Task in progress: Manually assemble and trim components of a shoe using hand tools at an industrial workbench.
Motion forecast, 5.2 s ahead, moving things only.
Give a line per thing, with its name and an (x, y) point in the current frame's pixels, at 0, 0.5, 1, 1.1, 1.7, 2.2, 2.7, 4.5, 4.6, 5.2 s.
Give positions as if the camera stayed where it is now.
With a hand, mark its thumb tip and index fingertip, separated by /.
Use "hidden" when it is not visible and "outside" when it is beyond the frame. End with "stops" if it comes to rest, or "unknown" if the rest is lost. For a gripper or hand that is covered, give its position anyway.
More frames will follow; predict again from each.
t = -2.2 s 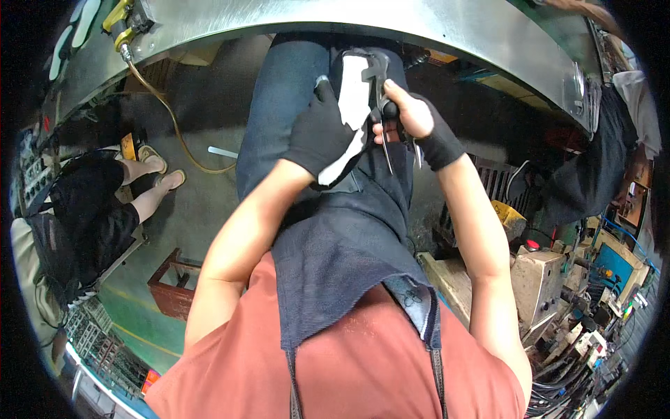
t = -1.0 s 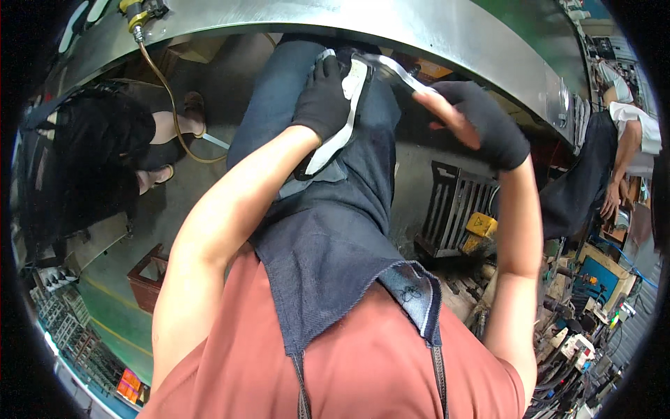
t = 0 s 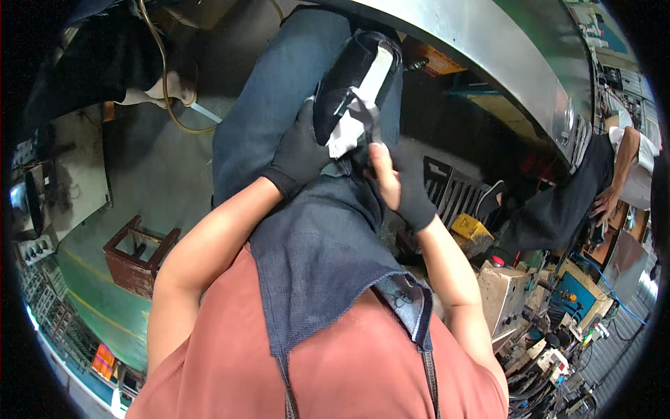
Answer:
metal lasting pliers: (370, 124) (375, 140) (390, 169) (420, 177) (357, 129) (366, 134) (391, 140) (376, 166) (362, 173) (378, 92)
black shoe with white insole: (356, 92) (352, 100) (331, 120) (300, 112) (361, 95) (356, 72) (356, 86) (345, 103) (387, 72) outside
left hand: (348, 143)/(319, 101) (329, 134)/(318, 112) (298, 155)/(294, 97) (261, 95)/(251, 41) (337, 150)/(320, 98) (344, 99)/(325, 65) (359, 83)/(349, 57) (355, 119)/(347, 78) (401, 73)/(400, 53) outside
right hand: (370, 148)/(372, 165) (378, 155)/(367, 170) (398, 188)/(401, 192) (421, 193)/(415, 206) (365, 143)/(384, 146) (374, 147)/(403, 151) (398, 158)/(398, 167) (376, 175)/(352, 185) (368, 165)/(347, 178) (383, 98)/(368, 107)

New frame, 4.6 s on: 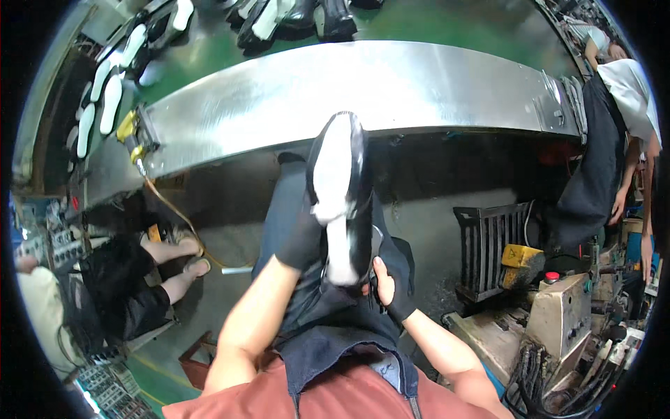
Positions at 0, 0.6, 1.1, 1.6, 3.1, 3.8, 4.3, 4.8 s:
metal lasting pliers: (374, 267) (360, 192) (360, 189) (382, 232) hidden (351, 192) (347, 201) (337, 209)
black shoe with white insole: (340, 194) outside outside outside hidden hidden hidden hidden
black shoe with white insole: hidden outside outside (264, 213) (312, 304) (318, 227) (320, 225) (323, 225)
left hand: (342, 199)/(341, 173) (398, 7)/outside (385, 5)/outside (216, 206)/(209, 185) (288, 261)/(321, 235) (333, 230)/(296, 199) (322, 199)/(302, 174) (333, 236)/(300, 203)
right hand: (375, 260)/(364, 275) (365, 197)/(357, 210) (365, 191)/(355, 207) (388, 239)/(370, 251) (351, 333)/(356, 315) (355, 199)/(366, 209) (360, 209)/(370, 217) (350, 221)/(360, 228)

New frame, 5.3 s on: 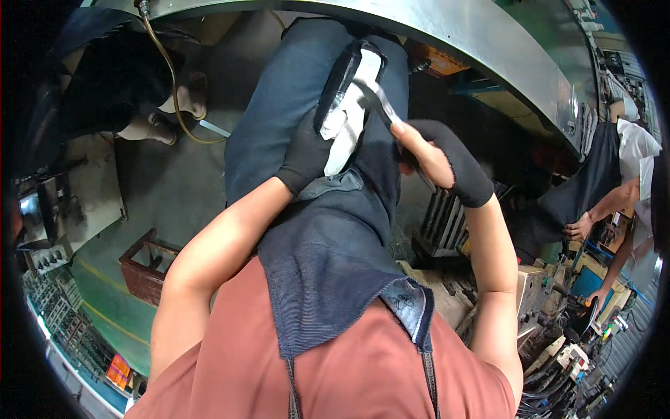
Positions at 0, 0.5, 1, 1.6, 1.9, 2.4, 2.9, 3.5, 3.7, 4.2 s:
metal lasting pliers: (384, 110) (368, 117) (372, 127) (432, 159) (378, 146) (385, 135) (382, 131) (421, 124) (360, 155) (425, 132)
black shoe with white insole: (349, 105) (348, 99) (356, 101) (374, 105) (389, 118) (380, 89) (358, 93) (374, 100) (380, 89) (369, 101)
left hand: (342, 126)/(336, 109) (353, 158)/(316, 101) (352, 157)/(324, 110) (361, 125)/(343, 86) (352, 154)/(343, 118) (358, 111)/(337, 72) (341, 68)/(358, 77) (369, 89)/(353, 68) (374, 88)/(367, 68) (382, 82)/(364, 69)
right hand: (395, 129)/(399, 155) (375, 138)/(387, 157) (373, 146)/(373, 161) (433, 173)/(416, 188) (389, 160)/(404, 172) (395, 147)/(408, 161) (388, 139)/(380, 160) (425, 139)/(440, 143) (385, 179)/(408, 166) (429, 151)/(410, 162)

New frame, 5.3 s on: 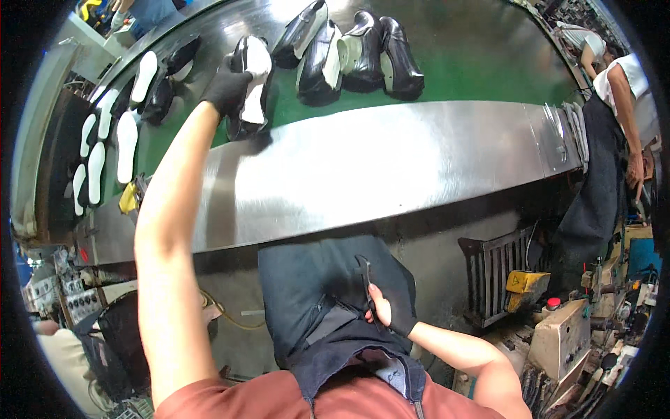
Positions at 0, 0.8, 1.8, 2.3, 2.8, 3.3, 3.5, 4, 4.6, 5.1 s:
metal lasting pliers: (365, 278) (369, 273) (331, 291) (342, 329) (352, 360) (360, 367) (364, 369) (356, 271) (355, 286) (345, 298)
black shoe with white insole: (250, 86) (229, 70) hidden hidden hidden hidden hidden hidden hidden hidden
black shoe with white insole: (319, 64) (325, 53) (325, 295) (332, 373) (329, 349) (337, 368) (337, 354) (332, 300) (338, 291) (336, 294)
left hand: (257, 77)/(243, 63) (321, 88)/(305, 73) (291, 230)/(338, 241) (346, 390)/(334, 336) (323, 357)/(339, 313) (350, 364)/(345, 340) (334, 330)/(345, 314) (329, 295)/(317, 272) (340, 283)/(315, 260) (339, 305)/(311, 280)
right hand: (372, 285)/(365, 307) (372, 280)/(363, 299) (346, 286)/(329, 293) (354, 378)/(355, 368) (358, 373)/(361, 360) (362, 384)/(370, 369) (361, 382)/(369, 367) (362, 274)/(366, 288) (365, 295)/(377, 297) (355, 319)/(360, 309)

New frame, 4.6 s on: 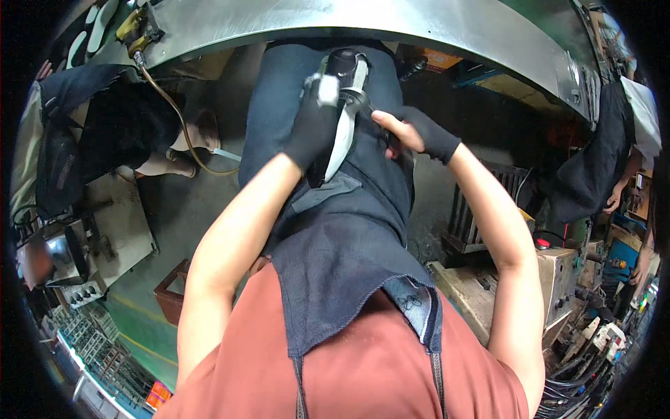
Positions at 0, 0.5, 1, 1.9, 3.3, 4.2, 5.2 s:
metal lasting pliers: (364, 107) (361, 90) (380, 124) (389, 162) (345, 144) (378, 130) (393, 167)
black shoe with white insole: (340, 115) (341, 111) (348, 123) (314, 136) (347, 94) (361, 110) (348, 91)
left hand: (347, 101)/(324, 72) (343, 123)/(314, 91) (343, 151)/(337, 133) (282, 157)/(270, 110) (345, 99)/(349, 89) (357, 79)/(366, 80) (352, 79)/(350, 60)
right hand: (376, 115)/(385, 132) (372, 111)/(372, 121) (392, 146)/(394, 168) (393, 178)/(397, 182) (357, 171)/(366, 158) (386, 151)/(396, 151) (394, 172)/(376, 195)

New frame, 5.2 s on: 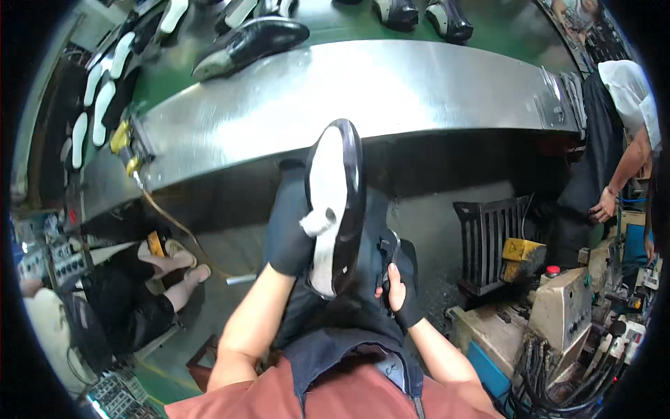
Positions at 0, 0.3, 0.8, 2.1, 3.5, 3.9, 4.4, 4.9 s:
metal lasting pliers: (389, 257) (366, 200) (377, 184) (335, 231) (348, 235) (365, 193) (370, 215) (377, 230)
black shoe with white insole: (334, 204) (318, 0) outside hidden hidden hidden hidden hidden
black shoe with white insole: hidden outside outside (327, 242) (326, 236) (339, 225) (352, 201) (353, 212)
left hand: (332, 205)/(328, 178) outside outside (293, 167)/(331, 179) (298, 204)/(324, 199) (339, 228)/(321, 200) (351, 223)/(326, 194) (342, 203)/(323, 180)
right hand: (390, 263)/(377, 283) (368, 207)/(369, 231) (377, 187)/(375, 184) (348, 242)/(325, 255) (360, 281)/(361, 281) (376, 196)/(371, 218) (375, 228)/(384, 231) (392, 244)/(406, 249)

